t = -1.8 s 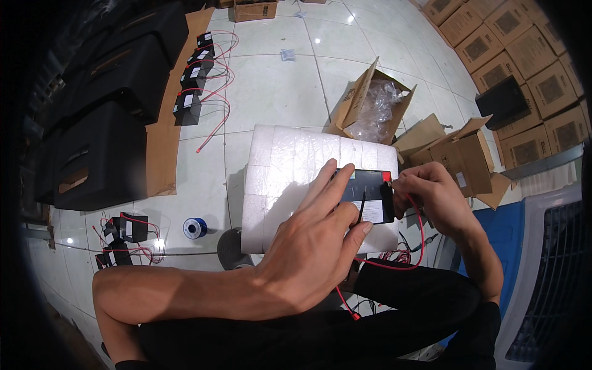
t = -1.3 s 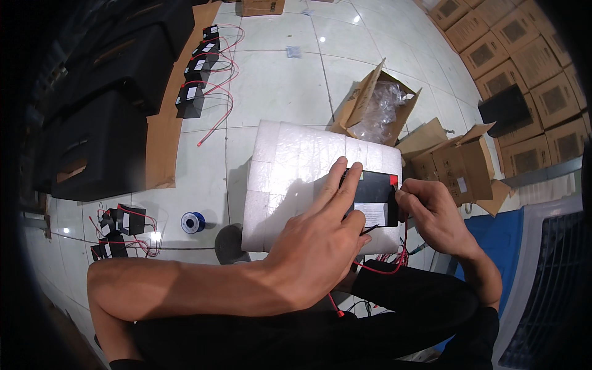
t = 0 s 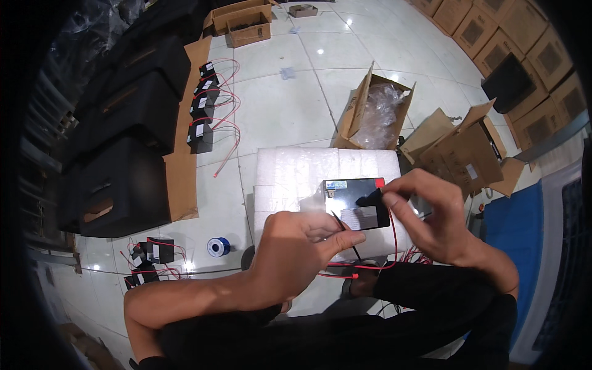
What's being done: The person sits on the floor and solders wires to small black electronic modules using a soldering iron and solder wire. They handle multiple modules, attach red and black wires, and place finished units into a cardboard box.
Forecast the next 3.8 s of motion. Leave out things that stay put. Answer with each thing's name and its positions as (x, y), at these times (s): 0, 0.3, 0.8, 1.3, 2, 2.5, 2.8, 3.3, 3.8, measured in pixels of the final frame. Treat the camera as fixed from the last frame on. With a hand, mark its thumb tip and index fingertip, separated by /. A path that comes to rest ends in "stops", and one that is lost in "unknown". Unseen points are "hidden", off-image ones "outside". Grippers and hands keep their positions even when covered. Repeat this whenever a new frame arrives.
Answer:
black battery with red terminal: (356, 203) (356, 203) (356, 203) (349, 206) (349, 206) (349, 206) (349, 207) (342, 210) (335, 210)
red and black wire lead: (384, 265) (365, 265) (366, 264) (369, 256) (377, 249) (377, 251) (374, 252) stops
left hand: (354, 240)/(342, 244) (361, 235)/(354, 246) (345, 227)/(332, 209) (350, 235)/(321, 181) (348, 234)/(322, 179) (347, 235)/(322, 180) (348, 234)/(323, 177) (347, 235)/(328, 177) (348, 233)/(331, 183)
right hand: (389, 199)/(391, 188) (356, 221)/(357, 220) (353, 196)/(356, 202) (353, 194)/(366, 202) (355, 188)/(369, 190) (350, 185)/(367, 186) (349, 187)/(367, 187) (353, 192)/(366, 193) (350, 201)/(355, 193)

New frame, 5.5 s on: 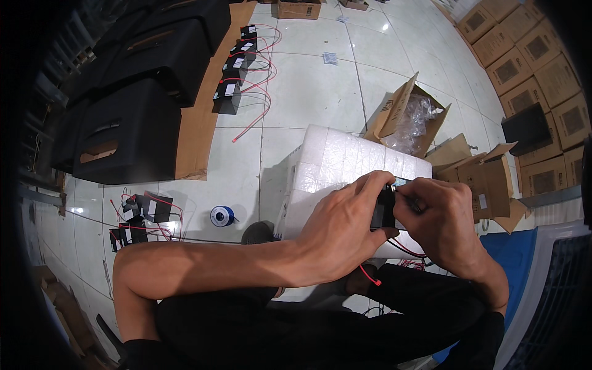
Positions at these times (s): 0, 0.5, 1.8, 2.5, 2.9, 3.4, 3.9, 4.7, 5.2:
black battery with red terminal: (388, 205) (386, 202) (387, 197) (405, 194) (406, 194) (396, 202) stops
red and black wire lead: (409, 253) (397, 243) (389, 247) (360, 252) (356, 248) (395, 245) (398, 245) (394, 248) (394, 248)
left hand: (391, 233)/(386, 177) (387, 226)/(388, 173) (377, 227)/(383, 171) (372, 223)/(379, 176) (387, 193)/(373, 174) (384, 207)/(374, 172) (383, 215)/(372, 170) (327, 152)/(327, 124) (182, 221)/(181, 223)
right hand: (401, 202)/(404, 192) (400, 218)/(404, 199) (394, 216)/(394, 197) (391, 229)/(392, 205) (397, 228)/(396, 210) (422, 221)/(421, 220) (429, 200)/(421, 208) (472, 170)/(464, 171) (433, 217)/(433, 216)

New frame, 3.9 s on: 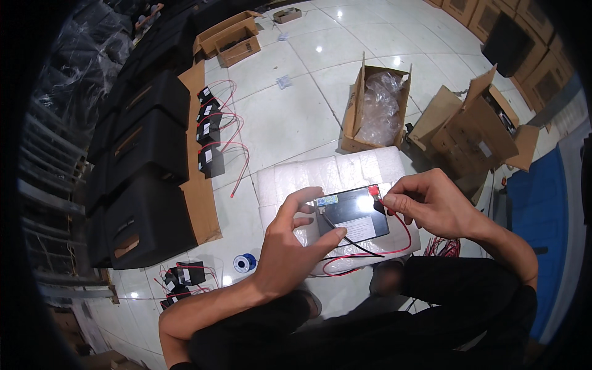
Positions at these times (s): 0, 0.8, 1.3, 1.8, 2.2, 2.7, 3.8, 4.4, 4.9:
blue solder wire spool: (244, 263) hidden hidden hidden hidden (244, 260) (361, 170) (396, 179) (279, 163)
teal-handled soldering iron: (474, 221) (474, 221) (474, 221) (474, 221) hidden hidden (518, 131) (496, 130) (479, 147)
left hand: (340, 234)/(319, 194) (262, 202)/(257, 176) (218, 279)/(219, 280) (260, 270)/(259, 270) (255, 272)/(251, 271) (255, 259)/(243, 257) (365, 136)/(330, 136) (382, 162)/(377, 137) (300, 179)/(295, 151)
right hand: (387, 200)/(390, 207) (431, 141)/(428, 144) (442, 192)/(442, 190) (430, 218)/(430, 217) (471, 231)/(470, 224) (480, 215)/(479, 216) (438, 184)/(483, 144) (448, 141)/(467, 119) (530, 156)/(475, 124)

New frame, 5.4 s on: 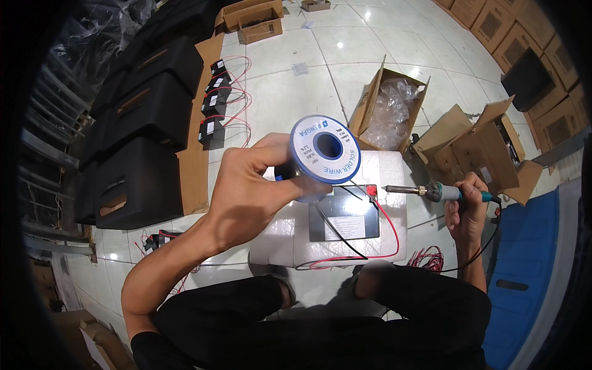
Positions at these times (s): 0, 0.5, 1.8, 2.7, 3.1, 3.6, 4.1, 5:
red and black wire lead: (364, 258) (364, 258) (364, 258) (364, 258) (364, 258) (364, 258) (354, 251) (354, 245)
blue solder wire spool: (320, 155) (334, 160) (338, 170) (323, 158) (257, 150) (281, 183) (287, 186) (287, 186)
left hand: (317, 187)/(325, 168) (321, 193)/(332, 173) (324, 199)/(336, 173) (319, 192)/(326, 165) (276, 157)/(265, 142) (287, 204)/(275, 172) (376, 285)/(378, 270) (402, 243)/(374, 215)
right hand: (465, 182)/(458, 190) (462, 179)/(454, 185) (460, 187)/(453, 184) (459, 188)/(453, 185) (458, 188)/(452, 185) (458, 189)/(450, 185) (457, 190)/(449, 186) (453, 193)/(447, 187)

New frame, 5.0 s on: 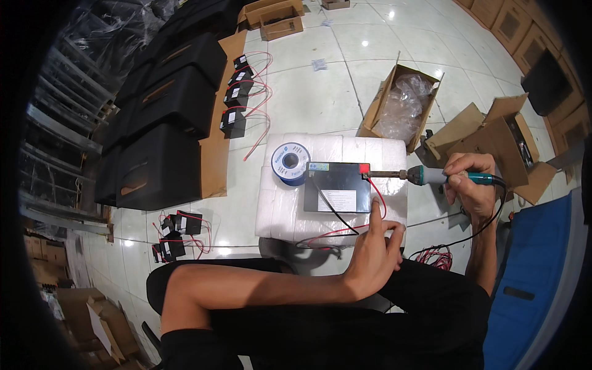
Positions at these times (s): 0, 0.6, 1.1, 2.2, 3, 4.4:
red and black wire lead: (356, 229) (362, 247) (337, 206) (340, 204) (347, 211) (353, 204)
teal-handled soldering iron: (427, 175) (429, 174) (428, 176) (424, 178) (425, 178) (428, 193)
left hand: (401, 229)/(377, 201) (408, 241)/(407, 250) (337, 221)/(329, 223) (339, 213)/(328, 221) (345, 221)/(338, 227) (353, 212)/(352, 206)
right hand: (451, 179)/(446, 173) (453, 176)/(447, 170) (451, 177)/(445, 173) (449, 181)/(443, 176) (449, 181)/(444, 176) (446, 213)/(443, 202)

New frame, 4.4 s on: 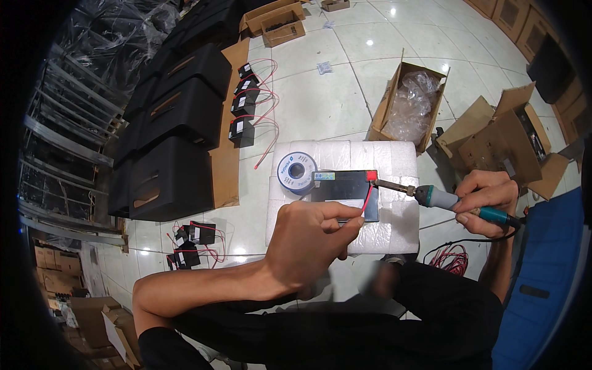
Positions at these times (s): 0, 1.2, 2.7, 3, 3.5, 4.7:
left hand: (361, 221)/(360, 215) (360, 222)/(359, 216) (359, 228)/(359, 220) (357, 221)/(354, 218) (357, 233)/(353, 235) (349, 223)/(344, 231)
right hand: (457, 218)/(454, 207) (459, 231)/(455, 224) (457, 231)/(456, 221) (462, 223)/(461, 213) (462, 225)/(462, 214) (454, 226)/(452, 216)

